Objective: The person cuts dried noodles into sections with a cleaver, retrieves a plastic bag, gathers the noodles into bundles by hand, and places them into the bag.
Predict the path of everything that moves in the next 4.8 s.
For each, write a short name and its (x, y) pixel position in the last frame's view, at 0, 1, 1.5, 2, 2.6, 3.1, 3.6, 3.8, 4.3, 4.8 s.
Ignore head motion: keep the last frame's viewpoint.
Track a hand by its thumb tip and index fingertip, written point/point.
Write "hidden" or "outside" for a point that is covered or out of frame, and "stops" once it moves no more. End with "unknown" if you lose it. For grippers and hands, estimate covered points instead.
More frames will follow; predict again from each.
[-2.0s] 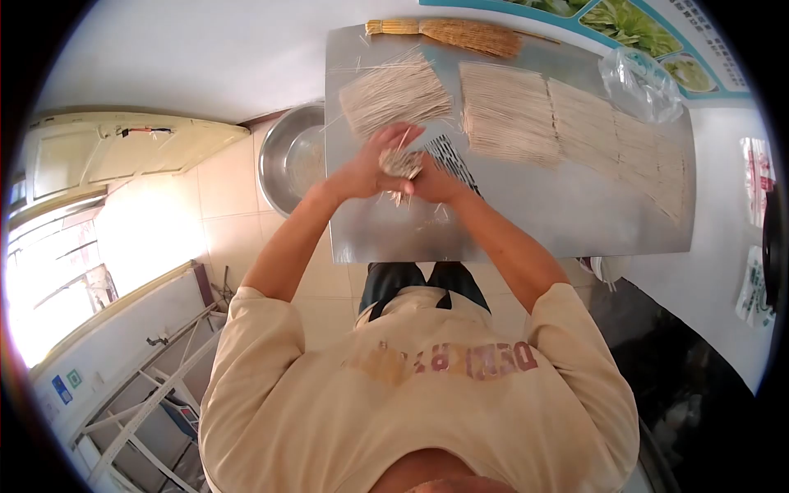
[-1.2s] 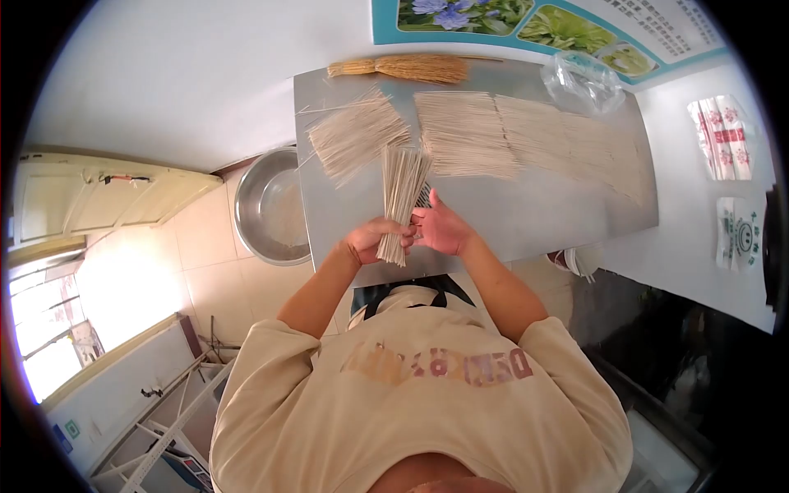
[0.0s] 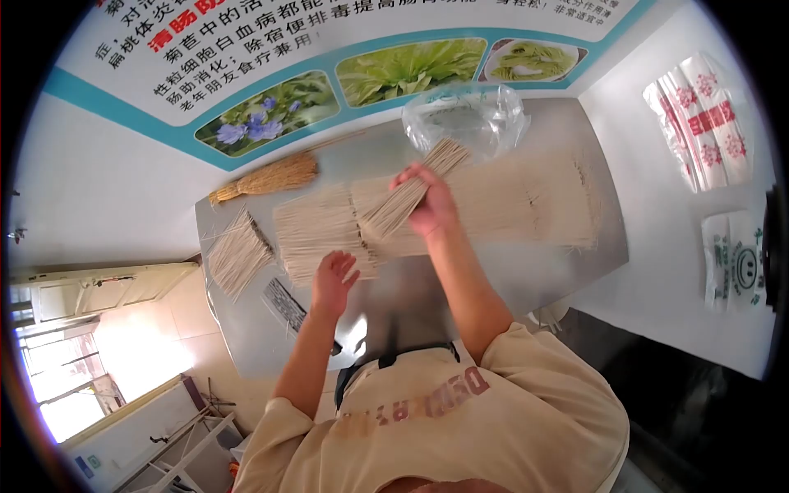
bundle of dried noodles: (413, 189) (460, 129) stops
bundle of dried noodles: hidden hidden hidden hidden (231, 258) (246, 270) (261, 303) (253, 305) (246, 325) (266, 341)
cleaver with patterned blade: (292, 312) (292, 312) (290, 312) (282, 300) (282, 294) stops
left hand: (326, 253)/(344, 252) (404, 161)/(389, 147) (257, 326)/(245, 314) (232, 288)/(216, 262) (227, 262)/(225, 254) (235, 303)/(235, 294) (247, 258)/(255, 248) (235, 276)/(247, 266) (251, 324)/(234, 309) (283, 364)/(286, 359)
right hand: (415, 164)/(414, 172) (479, 136)/(473, 133) (313, 345)/(316, 332) (282, 325)/(284, 313) (279, 308)/(286, 292) (247, 262)/(248, 261) (251, 293)/(252, 290) (242, 305)/(245, 298) (245, 331)/(234, 308) (250, 314)/(256, 334)

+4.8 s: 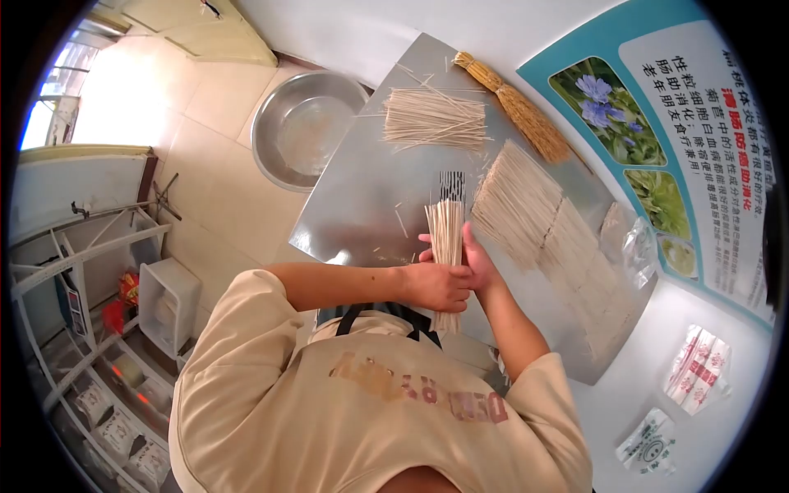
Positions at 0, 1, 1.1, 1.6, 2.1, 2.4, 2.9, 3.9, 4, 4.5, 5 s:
bundle of dried noodles: (446, 261) (465, 197) (482, 189) (478, 232) (486, 263) (513, 260) (546, 261) (590, 297) (592, 296) (601, 286) (627, 241)
left hand: (444, 298)/(456, 297) (467, 229)/(501, 175) (497, 220)/(519, 155) (462, 264)/(468, 268) (439, 274)/(456, 302) (450, 228)/(479, 249) (507, 295)/(523, 254) (575, 328)/(574, 323) (576, 325)/(574, 321) (586, 265)/(585, 277) (553, 258)/(545, 261)
right hand: (466, 224)/(425, 238) (438, 206)/(443, 179) (467, 187)/(470, 166) (504, 205)/(486, 196) (507, 249)/(492, 225) (532, 249)/(534, 241) (552, 253)/(553, 250) (604, 289)/(597, 274) (607, 289)/(601, 276) (622, 283)/(621, 279) (635, 237)/(635, 237)

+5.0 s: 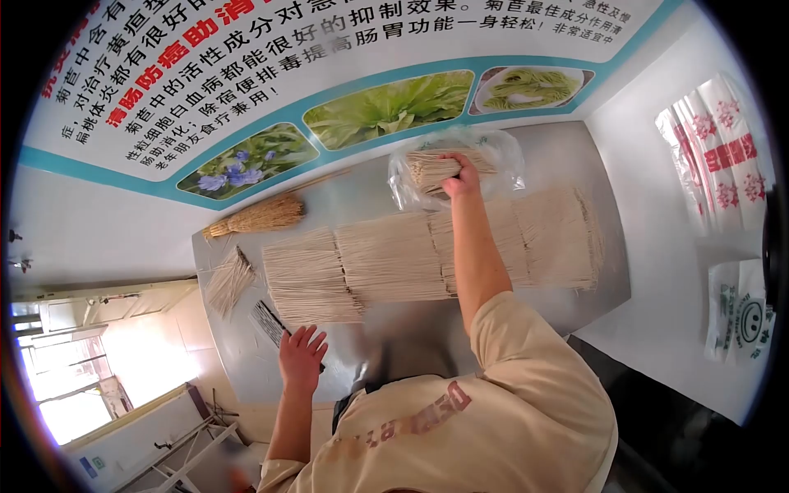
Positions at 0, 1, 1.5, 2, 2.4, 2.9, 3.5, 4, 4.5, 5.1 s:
bundle of dried noodles: (229, 280) (229, 280) (233, 281) (234, 278) (247, 299) (245, 315) (251, 367) (256, 345) (264, 342) (268, 345)
cleaver with patterned blade: (274, 327) (274, 327) (268, 336) (251, 339) (242, 333) (240, 349) (200, 366) stops
left hand: (286, 333)/(308, 328) (260, 360)/(253, 351) (229, 314)/(209, 288) (230, 309)/(215, 270) (236, 310)/(231, 300) (236, 332)/(230, 320) (244, 393)/(252, 383) (234, 349)/(237, 348) (213, 358)/(213, 354) (222, 352)/(224, 350)
right hand: (454, 153)/(452, 154) (335, 337)/(335, 339) (292, 356)/(288, 339) (277, 354)/(278, 352) (272, 347)/(274, 342) (281, 349)/(280, 343) (258, 368)/(265, 360) (229, 345)/(231, 334) (238, 339)/(239, 330) (242, 342)/(242, 334)

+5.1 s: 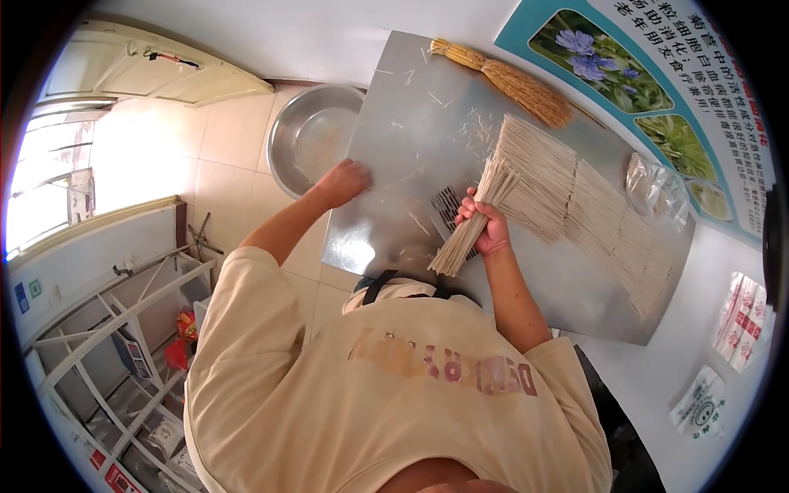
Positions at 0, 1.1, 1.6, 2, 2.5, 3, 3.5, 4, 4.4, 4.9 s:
bundle of dried noodles: (475, 219) (450, 180) (451, 133) (465, 163) (445, 177) (439, 115) (459, 122) (486, 116) (494, 146) (495, 159)
left hand: (358, 188)/(361, 187) (420, 200)/(412, 187) (473, 143)/(452, 105) (491, 193)/(500, 187) (449, 226)/(459, 223) (456, 145)/(464, 94) (468, 143)/(486, 100) (488, 138)/(489, 125) (446, 197)/(462, 191) (494, 193)/(498, 180)
right hand: (479, 204)/(471, 192) (451, 168)/(437, 155) (435, 139)/(440, 114) (493, 161)/(484, 157) (441, 167)/(423, 161) (430, 136)/(423, 114) (441, 136)/(440, 116) (495, 83)/(489, 78) (512, 100)/(512, 103) (521, 107)/(503, 109)

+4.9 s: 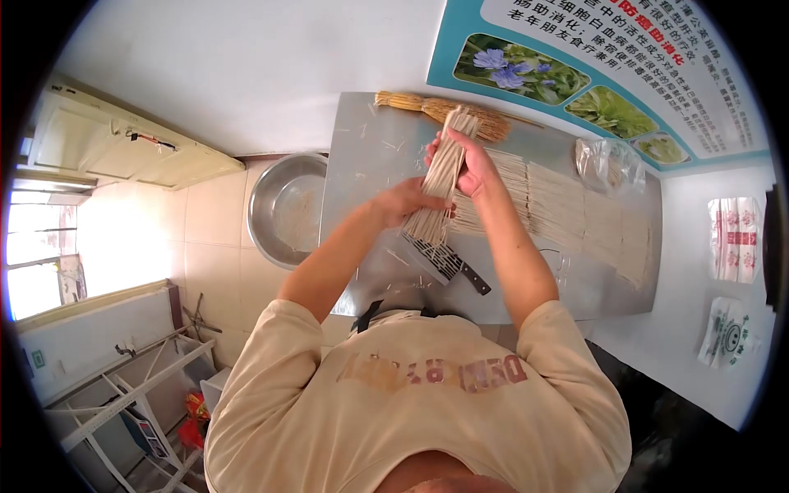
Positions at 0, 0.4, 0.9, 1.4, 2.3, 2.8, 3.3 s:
bundle of dried noodles: (443, 176) (432, 215) (439, 245) (486, 287) (629, 207) (602, 165) (617, 167)
left hand: (447, 203)/(451, 194) (433, 228)/(444, 228) (432, 261)/(458, 262) (476, 307)/(488, 313) (564, 245)/(566, 247) (550, 278)/(539, 272) (542, 282)/(533, 270)
right hand: (452, 128)/(440, 135) (464, 169)/(435, 170) (480, 200)/(432, 203) (496, 273)/(475, 259) (636, 195)/(634, 194) (610, 154)/(607, 153) (624, 172)/(617, 169)

